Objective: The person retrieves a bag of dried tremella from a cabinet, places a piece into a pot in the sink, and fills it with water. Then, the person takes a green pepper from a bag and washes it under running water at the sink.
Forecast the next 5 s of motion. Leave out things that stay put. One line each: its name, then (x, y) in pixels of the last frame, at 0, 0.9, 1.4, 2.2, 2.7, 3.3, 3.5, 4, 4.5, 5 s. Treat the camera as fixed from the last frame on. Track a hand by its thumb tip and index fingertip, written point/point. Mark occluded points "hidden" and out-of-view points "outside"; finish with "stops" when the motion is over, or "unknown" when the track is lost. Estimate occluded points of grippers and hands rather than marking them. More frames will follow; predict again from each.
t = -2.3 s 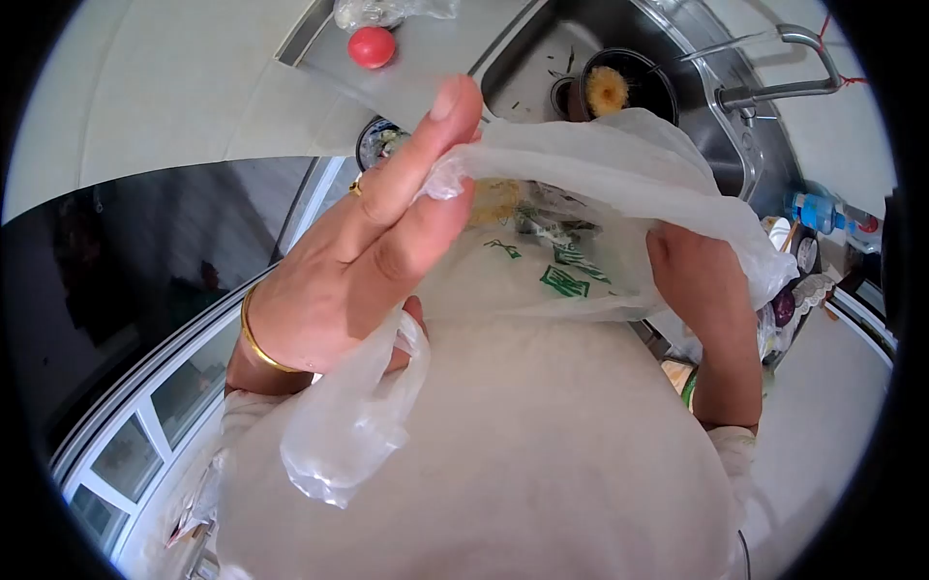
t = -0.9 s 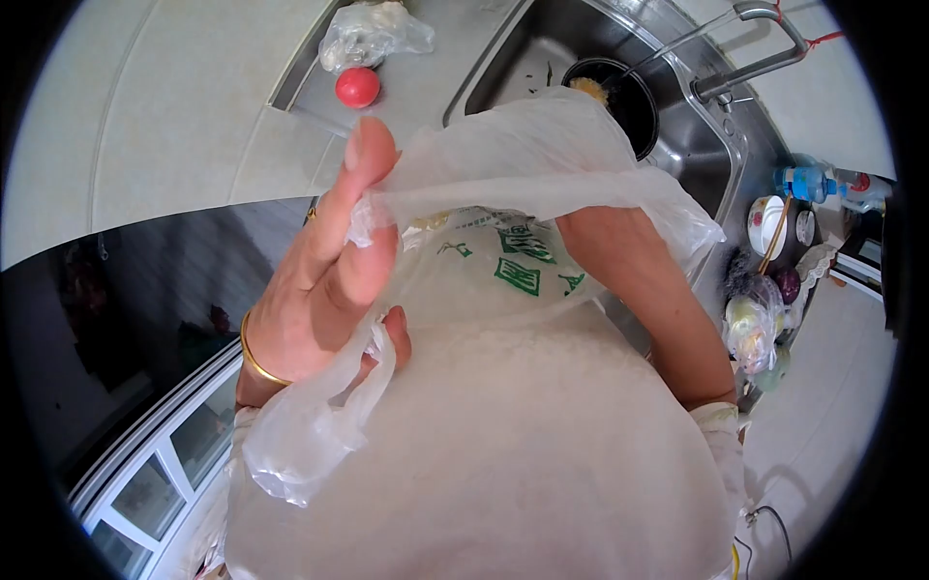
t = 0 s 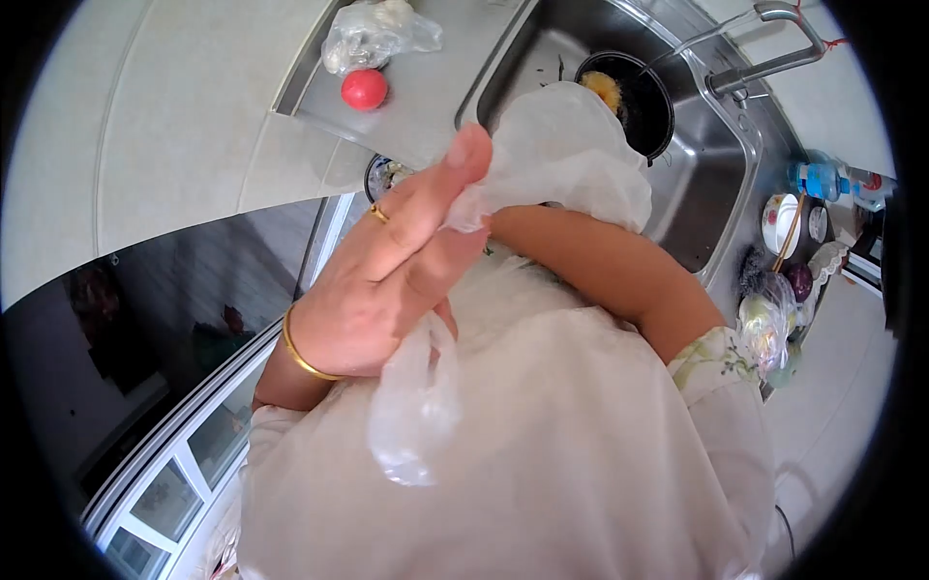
white plastic bag with green print: (544, 188) (530, 188) (529, 192) (509, 188) (508, 196) (545, 198) (553, 196) (578, 195) (529, 183) (548, 150)
small crumpled translucent white piece: hidden hidden hidden (489, 198) (489, 192) (720, 123) (684, 108) (639, 117) stops
left hand: (457, 266)/(492, 195) (393, 262)/(422, 144) (398, 268)/(427, 143) (382, 269)/(374, 111) (380, 280)/(366, 116) (368, 279)/(336, 125) (368, 283)/(335, 128) (415, 279)/(375, 97) (457, 291)/(410, 34) (497, 305)/(525, 36)
right hand: (450, 200)/(447, 195) (468, 185)/(467, 172) (442, 191)/(446, 184) (524, 203)/(515, 186) (542, 206)/(522, 180) (796, 163)/(795, 134) (737, 143)/(754, 135) (674, 212)/(683, 176) (592, 268)/(683, 166) (502, 289)/(572, 130)

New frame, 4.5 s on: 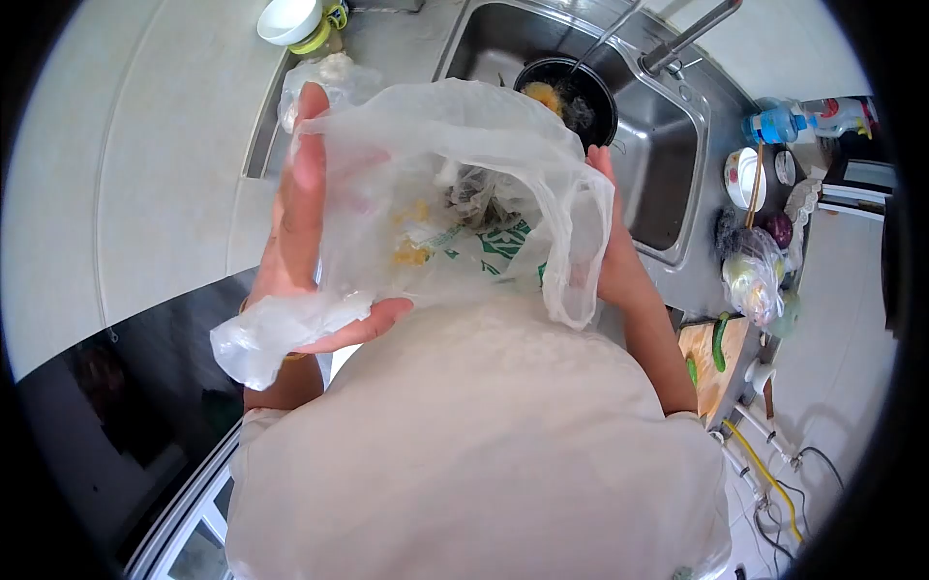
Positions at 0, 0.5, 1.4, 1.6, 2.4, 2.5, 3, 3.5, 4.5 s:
white plastic bag with green print: (450, 203) (460, 171) (482, 171) (425, 167) (419, 131) (445, 112) (626, 337) (518, 526) (399, 552)
steel cabinet door: hidden hidden hidden hidden hidden hidden hidden (522, 567) (516, 529)
left hand: (402, 301)/(311, 123) (443, 309)/(406, 90) (477, 164)/(483, 135) (384, 152)/(389, 119) (446, 111)/(396, 31) (480, 107)/(447, 14) (659, 418)/(690, 391) (484, 519)/(548, 518) (514, 531)/(520, 530)
right hand: (540, 264)/(604, 151) (456, 298)/(483, 148) (505, 264)/(508, 137) (634, 130)/(634, 107) (666, 45)/(708, 52) (660, 73)/(676, 59) (552, 380)/(634, 338) (520, 528)/(525, 520) (390, 562)/(387, 560)

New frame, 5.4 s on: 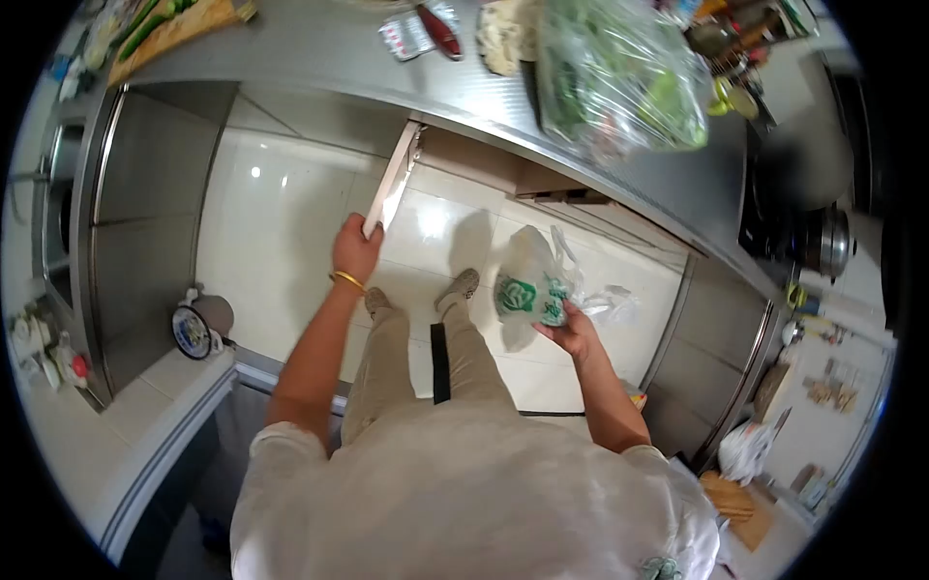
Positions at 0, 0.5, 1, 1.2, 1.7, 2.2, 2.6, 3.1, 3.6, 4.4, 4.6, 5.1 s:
white plastic bag with green print: (540, 293) (495, 169) hidden hidden hidden hidden hidden hidden hidden hidden hidden hidden
steel cabinet door: (392, 178) (396, 180) (400, 180) (401, 182) (425, 190) (511, 190) (511, 190) (511, 190) (511, 190) (511, 190) hidden hidden
large clear bag of vegetables: (617, 75) (617, 75) (617, 75) (617, 75) (617, 75) (617, 75) (615, 75) (613, 73) (623, 69) (635, 65) (638, 66) (646, 58)
left hand: (381, 227)/(366, 233) (372, 222)/(357, 230) (371, 220)/(355, 227) (375, 222)/(359, 229) (454, 235)/(439, 244) (606, 182)/(616, 169) (671, 42)/(676, 36) (677, 46)/(673, 42) (680, 45)/(678, 40) (680, 39)/(680, 36) (684, 39)/(681, 35) (678, 17)/(674, 14)
right hand: (562, 299)/(550, 295) (535, 183)/(526, 176) (566, 119)/(555, 111) (557, 114)/(547, 112) (477, 325)/(478, 314) (712, 165)/(717, 151) (688, 69)/(689, 66) (683, 58)/(680, 52) (703, 59)/(704, 53) (695, 58)/(700, 52) (700, 74)/(704, 64) (717, 69)/(730, 55)

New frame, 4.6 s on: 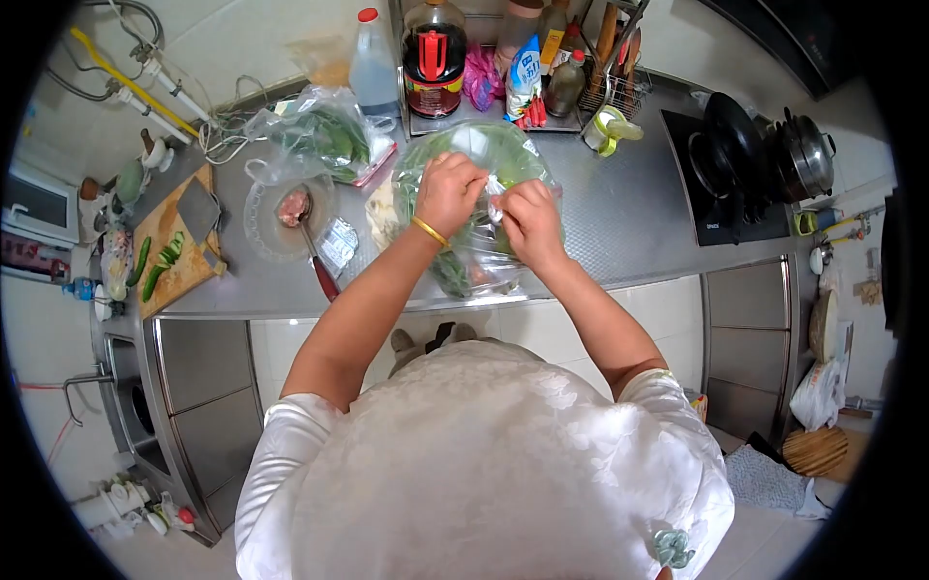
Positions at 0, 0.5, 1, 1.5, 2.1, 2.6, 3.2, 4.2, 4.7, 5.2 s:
large clear bag of vegetables: (476, 212) (473, 208) (473, 210) (480, 211) (479, 213) (479, 215) (489, 221) (477, 257) stops
clear bag of long green peppers: (517, 228) (517, 228) (517, 228) (517, 228) (517, 228) (526, 202) (531, 189) (446, 194) (457, 192) (461, 205)
left hand: (483, 181)/(480, 179) (469, 163)/(466, 161) (478, 205)/(484, 199) (484, 266)/(487, 254) (463, 204)/(446, 172) (450, 225)/(449, 192) (479, 329)/(482, 316) (406, 188)/(407, 175) (411, 173)/(404, 167) (402, 166)/(404, 168)
right hand: (504, 212)/(500, 204) (504, 211)/(517, 177) (517, 265)/(518, 248) (520, 249)/(514, 236) (512, 252)/(506, 244) (536, 181)/(535, 177) (535, 231)/(528, 216) (481, 129)/(499, 97) (505, 196)/(506, 191) (513, 192)/(517, 200)

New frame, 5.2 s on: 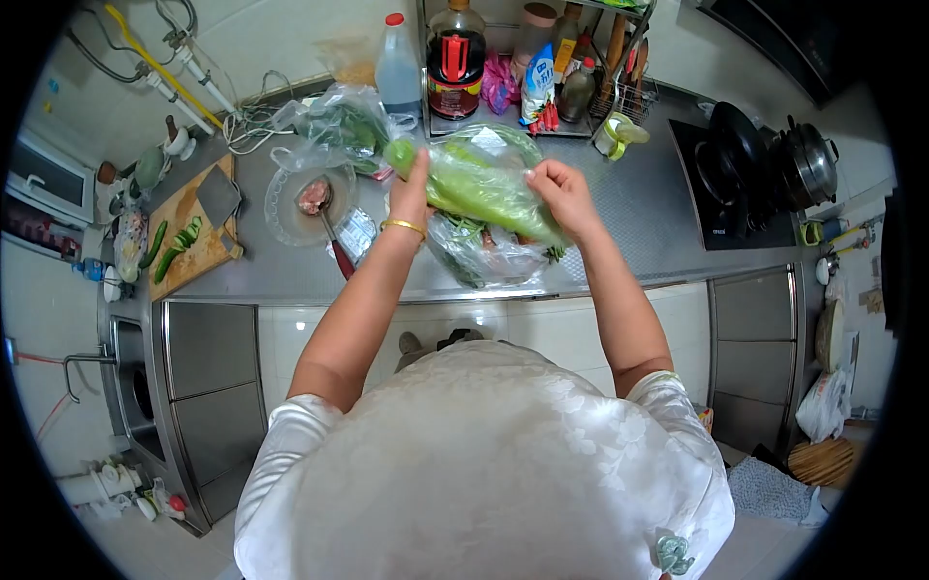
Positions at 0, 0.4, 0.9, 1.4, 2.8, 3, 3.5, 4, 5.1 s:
clear bag of long green peppers: (479, 188) (455, 194) (465, 180) (447, 178) (482, 190) (478, 189) (481, 186) (470, 184) (480, 123)
long light green pepper: hidden hidden hidden hidden (481, 193) (476, 192) (478, 189) (484, 187) (553, 224)
left hand: (425, 152)/(425, 158) (392, 120)/(400, 132) (417, 101)/(398, 122) (357, 113)/(402, 108) (417, 146)/(420, 141) (411, 148)/(412, 143) (421, 164)/(414, 154) (401, 157)/(402, 152) (516, 238)/(545, 194)
right hand: (527, 177)/(531, 185) (504, 231)/(507, 214) (529, 236)/(528, 225) (521, 202)/(534, 179) (500, 253)/(507, 230) (492, 268)/(497, 247) (502, 225)/(510, 198) (509, 221)/(510, 204) (589, 236)/(567, 248)

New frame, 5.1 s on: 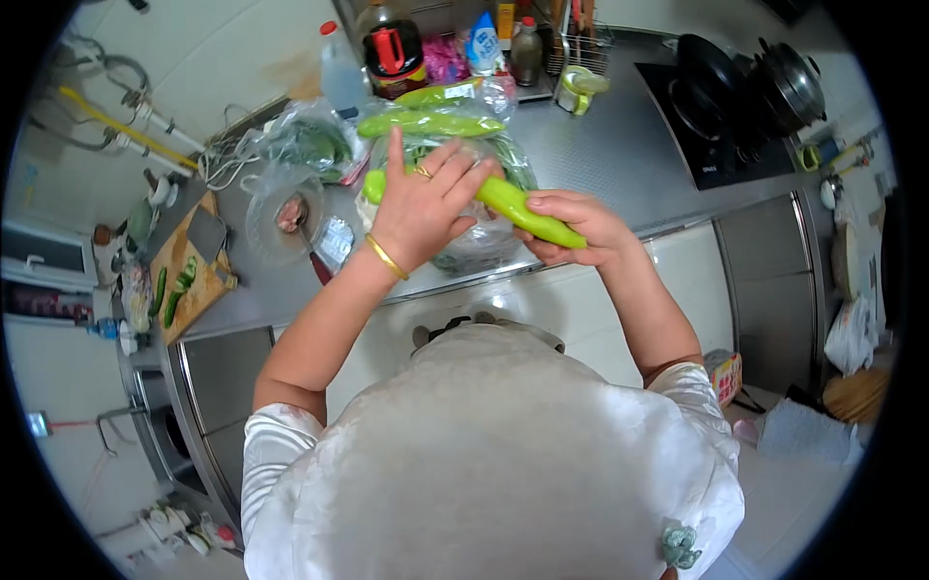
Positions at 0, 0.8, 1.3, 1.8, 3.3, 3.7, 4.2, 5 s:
long light green pepper: (493, 193) (212, 393) (182, 457) (160, 451) stops
left hand: (462, 215)/(477, 164) (248, 399)/(236, 378) (177, 459)/(176, 448) (157, 449)/(156, 444) (148, 453)/(148, 452) (152, 448)/(153, 449) (156, 448)/(154, 457) (154, 456)/(156, 456)
right hand: (533, 198)/(515, 215) (201, 417)/(191, 403) (185, 469)/(179, 450) (164, 448)/(170, 448) (132, 404)/(133, 394) (132, 395)/(139, 389) (152, 456)/(152, 452) (147, 461)/(149, 456)

